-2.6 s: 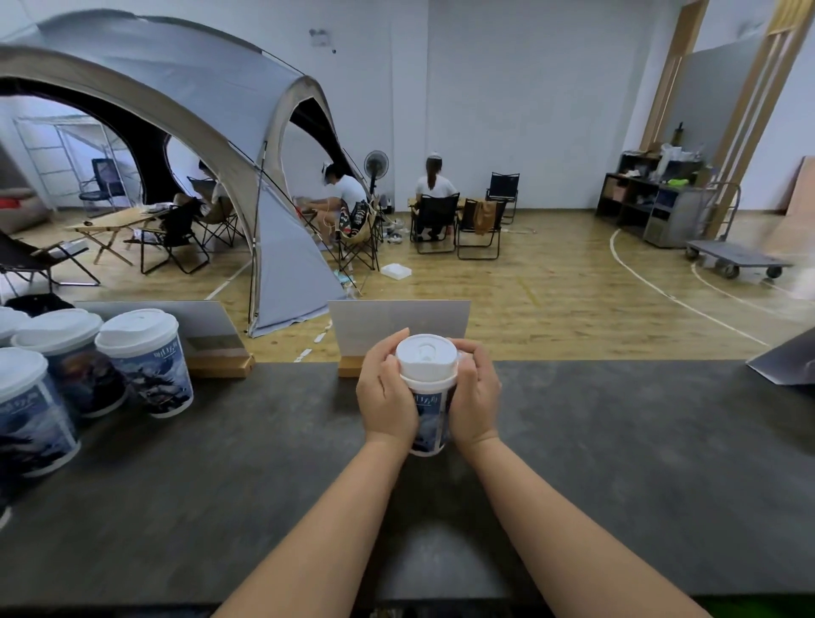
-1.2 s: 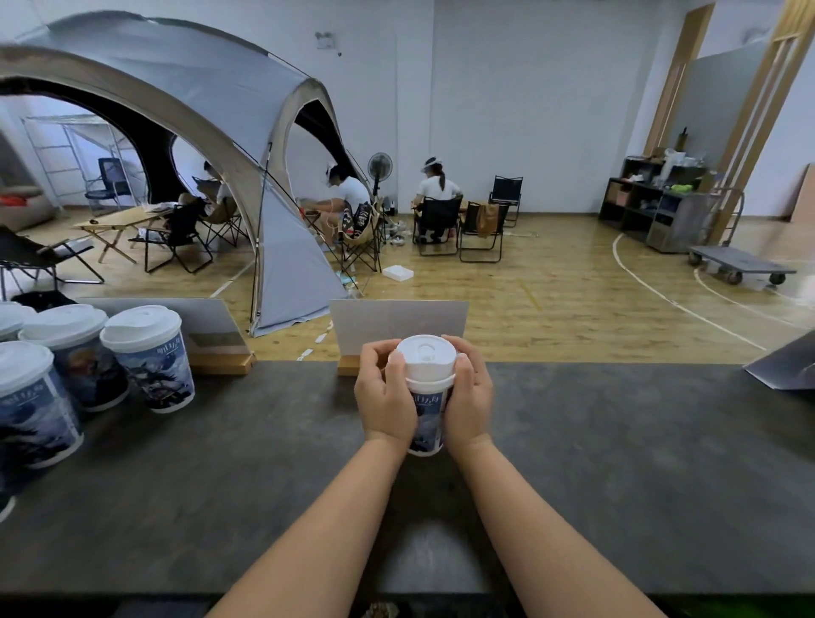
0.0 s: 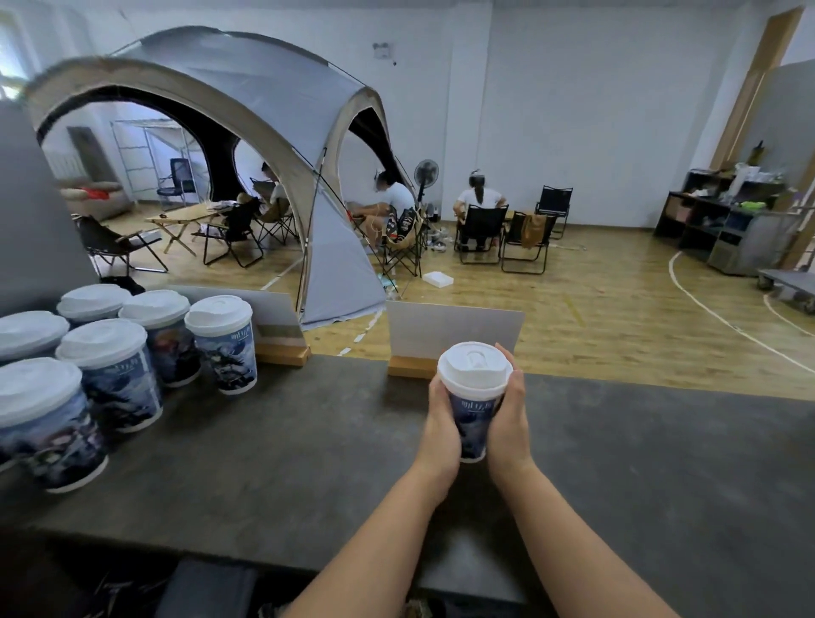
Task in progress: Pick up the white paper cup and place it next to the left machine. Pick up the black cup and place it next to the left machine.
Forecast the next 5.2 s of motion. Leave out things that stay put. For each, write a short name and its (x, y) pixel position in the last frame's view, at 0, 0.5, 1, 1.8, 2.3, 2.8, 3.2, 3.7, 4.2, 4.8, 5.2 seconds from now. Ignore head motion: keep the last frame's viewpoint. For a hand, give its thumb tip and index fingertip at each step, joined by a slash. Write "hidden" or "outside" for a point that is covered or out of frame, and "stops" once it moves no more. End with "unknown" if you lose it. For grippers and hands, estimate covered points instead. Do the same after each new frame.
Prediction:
white-lidded printed paper cup: (474, 399) (252, 394) (159, 379) (162, 370) (154, 370) (147, 375) (190, 379) stops
left hand: (440, 377)/(468, 373) (222, 382)/(250, 377) (155, 396)/(160, 382) (185, 406)/(159, 371) (179, 410)/(153, 377) (165, 409)/(148, 377) (136, 433)/(128, 403) (335, 384)/(369, 374) (775, 445)/outside outside outside
right hand: (506, 366)/(486, 348) (290, 379)/(291, 361) (194, 383)/(220, 356) (219, 406)/(227, 361) (208, 408)/(216, 362) (210, 403)/(220, 366) (226, 396)/(240, 361) (490, 408)/(455, 413) outside outside outside

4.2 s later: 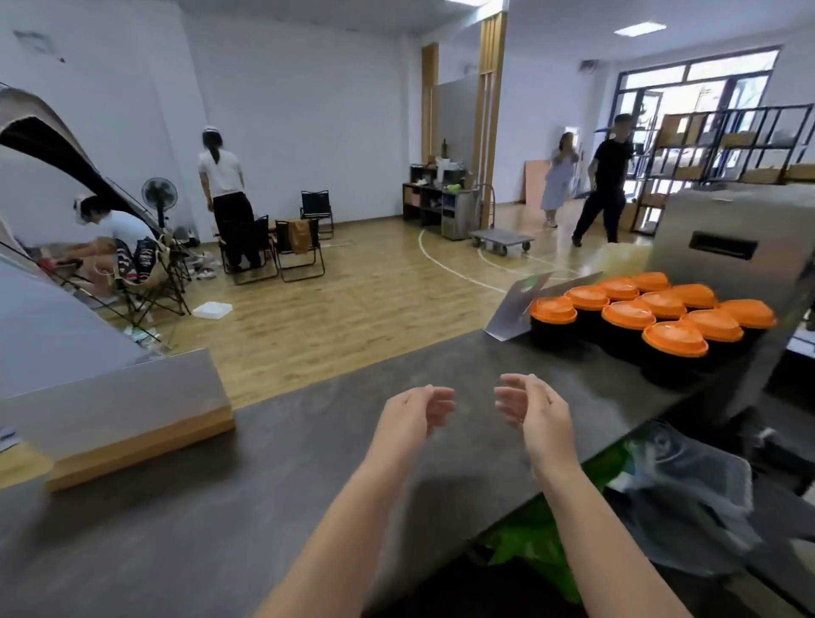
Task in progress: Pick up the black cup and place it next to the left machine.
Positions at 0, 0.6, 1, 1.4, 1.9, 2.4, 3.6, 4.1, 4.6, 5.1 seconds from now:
black cup with orange lid: (553, 321) (553, 321) (552, 323) (497, 336) (255, 430) (172, 487) (162, 500) (158, 500) (156, 502) (148, 504)
left hand: (427, 390)/(456, 396) (537, 316)/(532, 320) (537, 309)/(532, 315) (476, 317)/(475, 323) (235, 411)/(238, 417) (146, 469)/(134, 451) (117, 490)/(124, 463) (133, 492)/(128, 464) (128, 492)/(120, 466) (134, 487)/(121, 467)
right hand: (530, 379)/(500, 383) (583, 326)/(581, 329) (567, 318)/(560, 320) (523, 320)/(518, 333) (266, 396)/(263, 410) (172, 457)/(178, 440) (192, 470)/(193, 455) (179, 470)/(174, 451) (183, 467)/(175, 455) (148, 487)/(170, 442)

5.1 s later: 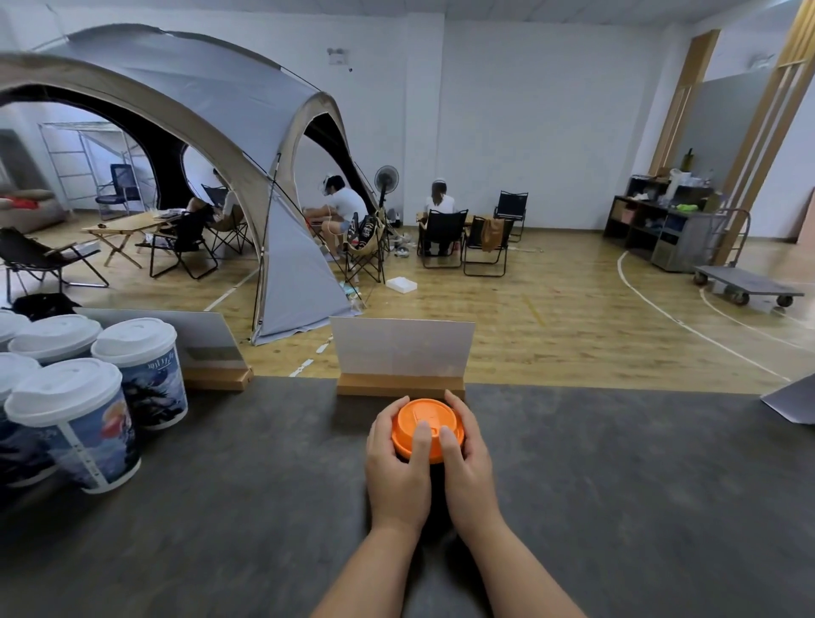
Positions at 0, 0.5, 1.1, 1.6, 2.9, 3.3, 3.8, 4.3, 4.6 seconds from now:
black cup with orange lid: (427, 438) (427, 440) (183, 491) outside hidden hidden hidden hidden hidden
black cup with orange lid: outside outside outside outside outside outside outside outside (778, 437)
left hand: (427, 421)/(412, 399) (428, 424)/(406, 399) (120, 486)/(142, 448) outside (451, 421)/(483, 411) outside outside outside (734, 405)/(751, 424)
right hand: (438, 426)/(443, 394) (436, 428)/(437, 401) (199, 476)/(224, 444) outside/(21, 485) (626, 458)/(617, 438) outside outside outside outside/(799, 426)

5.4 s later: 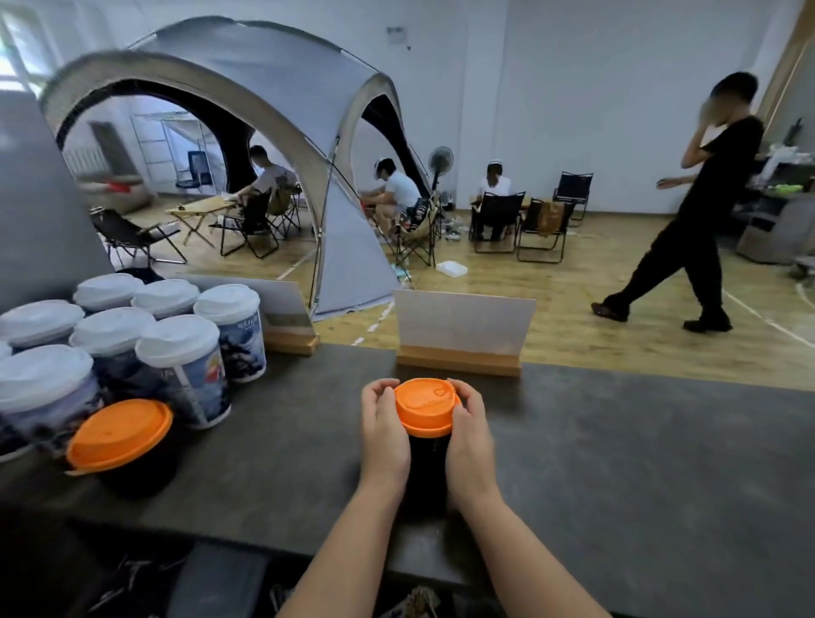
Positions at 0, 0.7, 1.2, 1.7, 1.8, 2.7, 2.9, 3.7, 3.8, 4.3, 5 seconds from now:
black cup with orange lid: (427, 423) (423, 437) (420, 435) (423, 432) (424, 432) (424, 439) (423, 439) (309, 367) (299, 356) stops
left hand: (387, 388)/(400, 383) (397, 399)/(394, 402) (396, 394)/(404, 396) (418, 412)/(405, 384) (417, 412)/(404, 385) (377, 409)/(396, 397) (405, 412)/(405, 392) (269, 357)/(302, 346) (269, 348)/(293, 336) (262, 344)/(285, 334) (306, 360)/(336, 349)
right hand: (455, 400)/(442, 385) (453, 406)/(433, 395) (451, 412)/(439, 398) (430, 416)/(432, 385) (434, 413)/(432, 386) (449, 410)/(436, 398) (425, 422)/(438, 395) (344, 341)/(329, 334) (330, 336)/(321, 323) (325, 335)/(313, 320) (482, 373)/(449, 371)

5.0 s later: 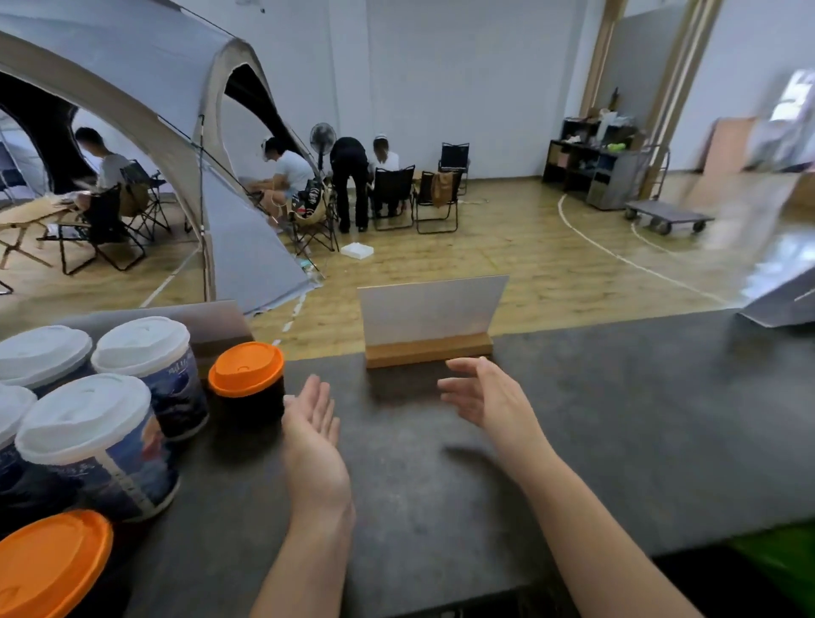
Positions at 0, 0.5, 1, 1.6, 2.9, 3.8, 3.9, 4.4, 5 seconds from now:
black cup with orange lid: hidden outside outside outside (594, 423) (602, 425) (608, 429) stops
left hand: (287, 395)/(313, 371) (661, 373)/(702, 376) outside outside (555, 391)/(559, 370) (559, 404)/(557, 379) (560, 405)/(563, 385) (569, 413)/(579, 387) (578, 413)/(573, 387)
right hand: (480, 360)/(447, 366) outside/(803, 385) outside outside (625, 398)/(592, 377) (625, 400)/(604, 383) (631, 402)/(613, 388) (636, 413)/(605, 377) (635, 398)/(599, 381)

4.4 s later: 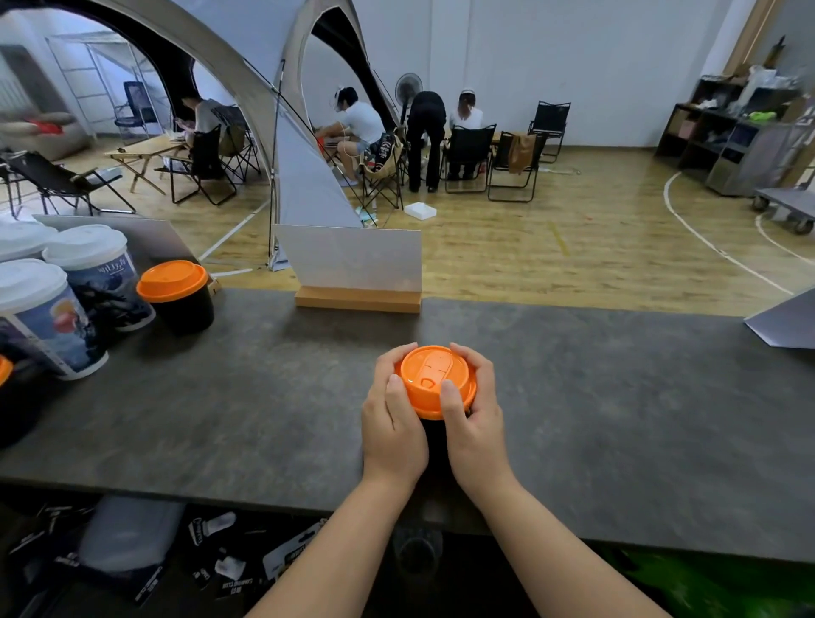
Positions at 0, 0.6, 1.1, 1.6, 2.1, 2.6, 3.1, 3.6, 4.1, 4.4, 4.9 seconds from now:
black cup with orange lid: (436, 398) (436, 398) (439, 401) (437, 401) (439, 397) (440, 396) (445, 393) (195, 357) (126, 338) (118, 340) (118, 340)
left hand: (397, 372)/(419, 350) (397, 371)/(414, 348) (393, 368)/(417, 350) (387, 372)/(401, 352) (399, 372)/(416, 344) (398, 375)/(414, 348) (395, 374)/(403, 349) (229, 386)/(176, 335) (159, 359)/(99, 329) (131, 369)/(85, 347) (283, 361)/(299, 353)
right hand: (443, 381)/(449, 344) (466, 370)/(451, 349) (458, 384)/(452, 356) (479, 372)/(460, 361) (465, 378)/(451, 350) (461, 380)/(450, 349) (483, 368)/(477, 363) (232, 335)/(239, 317) (178, 313)/(153, 308) (191, 321)/(176, 316) (431, 380)/(400, 372)

